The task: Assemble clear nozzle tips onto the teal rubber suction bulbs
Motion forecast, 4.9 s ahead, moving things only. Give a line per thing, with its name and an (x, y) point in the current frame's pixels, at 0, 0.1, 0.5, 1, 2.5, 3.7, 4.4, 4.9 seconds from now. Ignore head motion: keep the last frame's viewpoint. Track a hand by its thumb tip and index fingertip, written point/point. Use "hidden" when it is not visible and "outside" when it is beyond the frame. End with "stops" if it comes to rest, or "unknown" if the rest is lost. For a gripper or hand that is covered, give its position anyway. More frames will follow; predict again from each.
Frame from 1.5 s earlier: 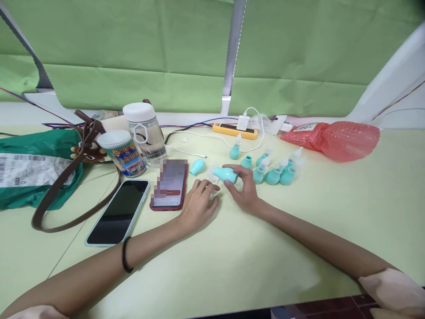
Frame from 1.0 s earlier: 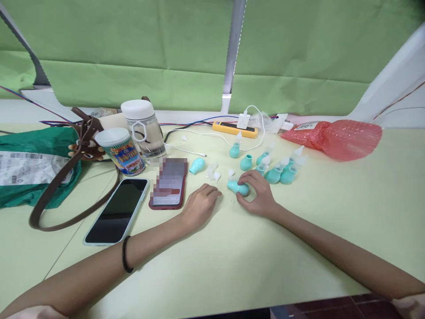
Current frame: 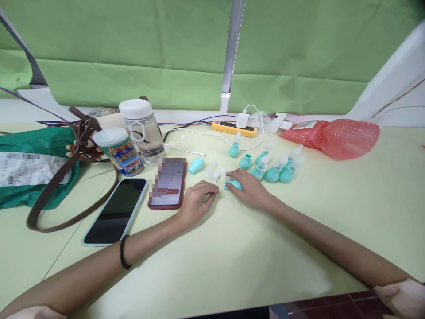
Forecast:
clear plastic nozzle tube: (223, 174) (223, 174) (224, 177) (227, 175) (228, 195) (227, 197) (230, 198) (227, 200)
left hand: (215, 193)/(221, 195) (216, 193)/(221, 194) (217, 196)/(221, 199) (221, 196)/(221, 194) (223, 197)/(223, 192) (225, 201)/(224, 200) (220, 212)/(235, 197) (226, 199)/(232, 204)
right hand: (228, 183)/(225, 177) (228, 184)/(225, 176) (228, 184)/(225, 177) (235, 182)/(230, 173) (232, 199)/(233, 191) (231, 200)/(231, 191) (234, 197)/(232, 188) (231, 202)/(228, 190)

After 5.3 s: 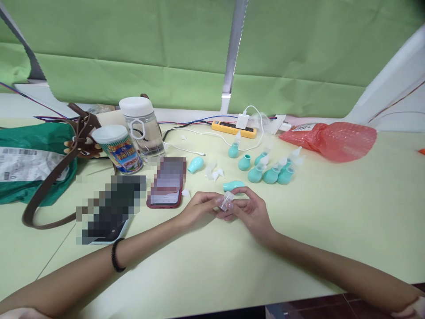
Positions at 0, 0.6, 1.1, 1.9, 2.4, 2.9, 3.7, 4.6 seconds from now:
teal rubber suction bulb: (234, 186) (234, 186) (240, 189) (239, 204) (242, 204) (243, 207) (245, 210) (242, 212)
clear plastic nozzle tube: (226, 202) (222, 199) (217, 190) (217, 198) (221, 199) (224, 203) (225, 207) (223, 207)
left hand: (224, 199)/(231, 208) (225, 203)/(227, 202) (219, 192)/(219, 188) (221, 197)/(223, 196) (228, 202)/(229, 201) (228, 211)/(234, 204) stops
right hand: (228, 204)/(231, 196) (235, 192)/(233, 182) (239, 196)/(237, 183) (232, 207)/(231, 196) (231, 211)/(232, 196) (233, 221)/(231, 208) (231, 214)/(233, 210) (230, 216)/(228, 216)

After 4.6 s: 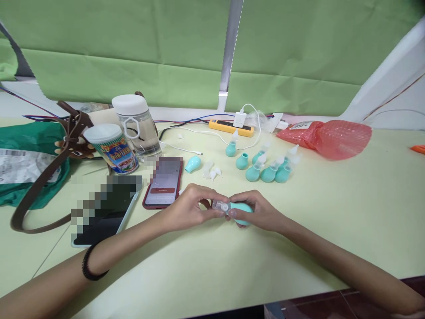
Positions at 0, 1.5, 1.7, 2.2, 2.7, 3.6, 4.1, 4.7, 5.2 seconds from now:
teal rubber suction bulb: (240, 213) (247, 206) (248, 207) (248, 211) (247, 212) (265, 189) stops
clear plastic nozzle tube: (221, 207) (230, 199) (229, 199) (229, 202) (228, 204) (271, 178) (274, 181) stops
clear plastic nozzle tube: (206, 170) (206, 170) (206, 170) (206, 170) (206, 170) (206, 170) (206, 170) (206, 173) (217, 175)
translucent white cone tip: (212, 175) (220, 192) (220, 193) (221, 196) (222, 199) (274, 171) (279, 176) stops
left hand: (225, 212)/(233, 204) (217, 190)/(217, 186) (214, 192)/(215, 186) (220, 198)/(217, 194) (220, 201)/(217, 200) (182, 193)/(194, 194) (190, 189)/(196, 196) (206, 171)/(214, 168) (229, 185)/(225, 181)
right hand: (228, 216)/(226, 216) (233, 207)/(232, 201) (233, 207)/(232, 201) (232, 211)/(230, 202) (231, 214)/(229, 205) (268, 184)/(268, 173) (266, 174)/(275, 156) (230, 202)/(230, 204) (231, 201)/(230, 202)

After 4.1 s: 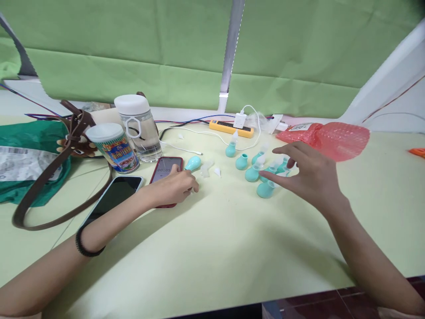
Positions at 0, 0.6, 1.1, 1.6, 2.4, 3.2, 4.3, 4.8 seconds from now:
clear plastic nozzle tube: (205, 170) (206, 172) (217, 175) (221, 213) (222, 211) (222, 210) (226, 214) (225, 215)
left hand: (189, 189)/(196, 196) (205, 171)/(214, 167) (228, 184)/(224, 180) (227, 219)/(227, 213) (227, 219)/(233, 211) (226, 219)/(230, 210) (224, 219)/(233, 213) (225, 224)/(233, 213)
right hand: (265, 174)/(273, 157) (229, 202)/(229, 203) (230, 200)/(229, 201) (230, 215)/(229, 213) (227, 219)/(229, 211) (227, 218)/(221, 206) (226, 221)/(224, 210) (226, 224)/(226, 213)

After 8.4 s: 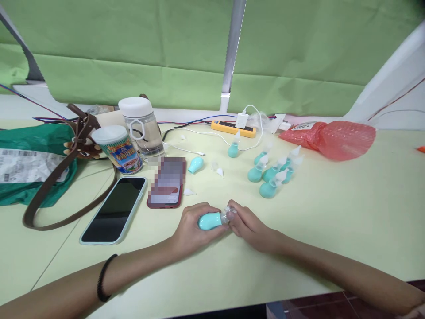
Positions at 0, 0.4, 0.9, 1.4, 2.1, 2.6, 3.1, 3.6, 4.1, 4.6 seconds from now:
teal rubber suction bulb: (210, 221) (217, 219) (219, 215) (218, 221) (206, 209) (204, 205) (204, 210) (204, 213) (207, 210) (245, 158)
clear plastic nozzle tube: (226, 215) (234, 211) (227, 211) (229, 215) (219, 202) (218, 198) (219, 203) (218, 204) (221, 203) (247, 147)
clear plastic nozzle tube: (214, 166) (214, 166) (214, 166) (214, 166) (214, 166) (214, 166) (214, 166) (214, 166) (214, 166) (215, 181)
translucent white cone tip: (220, 172) (220, 172) (220, 172) (220, 172) (219, 173) (232, 186) (229, 196) (228, 199) (231, 198) (249, 140)
left hand: (228, 226)/(224, 218) (233, 224)/(229, 214) (226, 216)/(219, 213) (229, 223)/(224, 219) (218, 207)/(217, 211) (222, 205)/(219, 199) (223, 208)/(222, 202) (224, 211)/(223, 209) (224, 213)/(223, 201) (207, 168)/(221, 162)
right hand: (227, 213)/(236, 223) (235, 204)/(238, 218) (230, 200)/(236, 219) (228, 205)/(237, 224) (221, 178)/(218, 177) (230, 190)/(227, 189) (228, 199)/(223, 198) (225, 204)/(222, 202) (228, 202)/(227, 204) (246, 141)/(249, 145)

